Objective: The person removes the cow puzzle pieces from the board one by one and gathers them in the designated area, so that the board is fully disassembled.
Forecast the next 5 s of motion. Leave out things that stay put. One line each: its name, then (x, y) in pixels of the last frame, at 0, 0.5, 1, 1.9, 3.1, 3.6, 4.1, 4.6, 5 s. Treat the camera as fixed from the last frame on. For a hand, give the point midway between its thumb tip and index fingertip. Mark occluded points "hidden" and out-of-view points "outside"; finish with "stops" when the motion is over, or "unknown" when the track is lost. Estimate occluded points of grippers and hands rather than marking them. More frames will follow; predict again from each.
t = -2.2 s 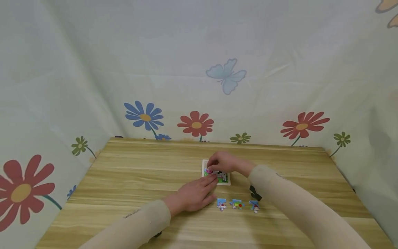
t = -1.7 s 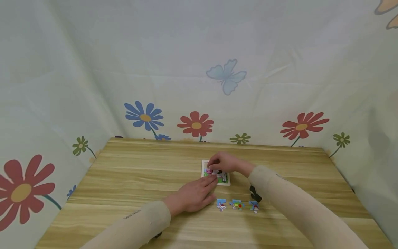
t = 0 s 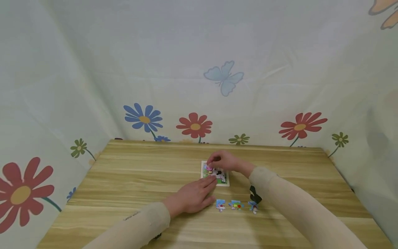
pink cow face puzzle piece: (208, 169) (217, 168) (223, 185) (224, 214) (222, 219) stops
right hand: (205, 163) (213, 164) (219, 180) (219, 209) (218, 219) stops

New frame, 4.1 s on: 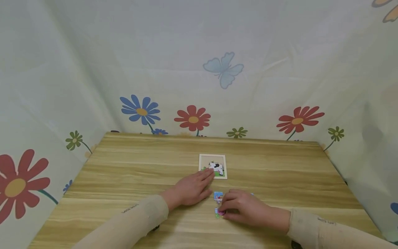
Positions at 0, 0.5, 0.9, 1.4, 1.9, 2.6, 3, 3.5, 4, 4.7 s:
right hand: (216, 212) (216, 212) (216, 213) (219, 194) (217, 173) (210, 157) (207, 158) stops

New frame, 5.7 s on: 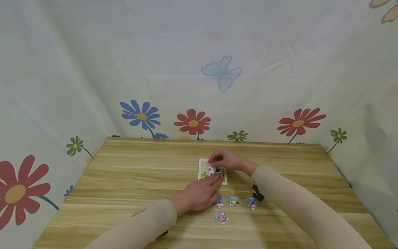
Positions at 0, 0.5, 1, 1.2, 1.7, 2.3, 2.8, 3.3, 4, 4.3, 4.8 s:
mostly white cow body puzzle piece: (213, 170) (213, 170) (213, 171) (213, 170) (215, 166) (226, 177) (235, 201) (238, 216) (237, 218) stops
right hand: (206, 163) (206, 164) (207, 163) (206, 161) (209, 156) (220, 167) (228, 188) (230, 204) (228, 206) (229, 206) (229, 217)

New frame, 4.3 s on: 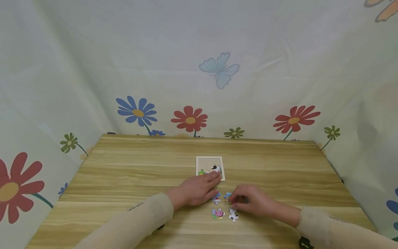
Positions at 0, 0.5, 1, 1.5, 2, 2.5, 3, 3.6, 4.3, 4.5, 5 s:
right hand: (226, 202) (226, 213) (227, 215) (227, 215) (227, 206) (224, 177) (215, 162) stops

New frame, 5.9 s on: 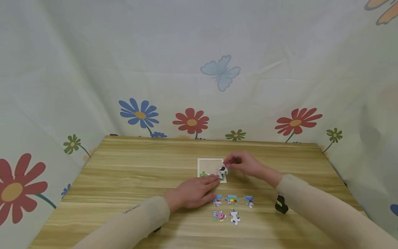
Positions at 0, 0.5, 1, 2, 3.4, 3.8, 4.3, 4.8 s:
black-spotted cow rump puzzle piece: (223, 170) (232, 182) (242, 198) (250, 214) stops
right hand: (221, 164) (229, 175) (239, 190) (246, 207) (246, 214) (245, 214) (239, 198) (233, 183)

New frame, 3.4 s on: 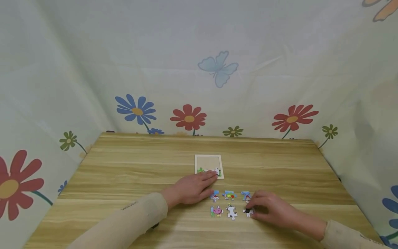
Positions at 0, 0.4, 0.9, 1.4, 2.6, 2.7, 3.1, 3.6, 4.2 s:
right hand: (243, 210) (242, 209) (236, 194) (230, 179) (198, 165) stops

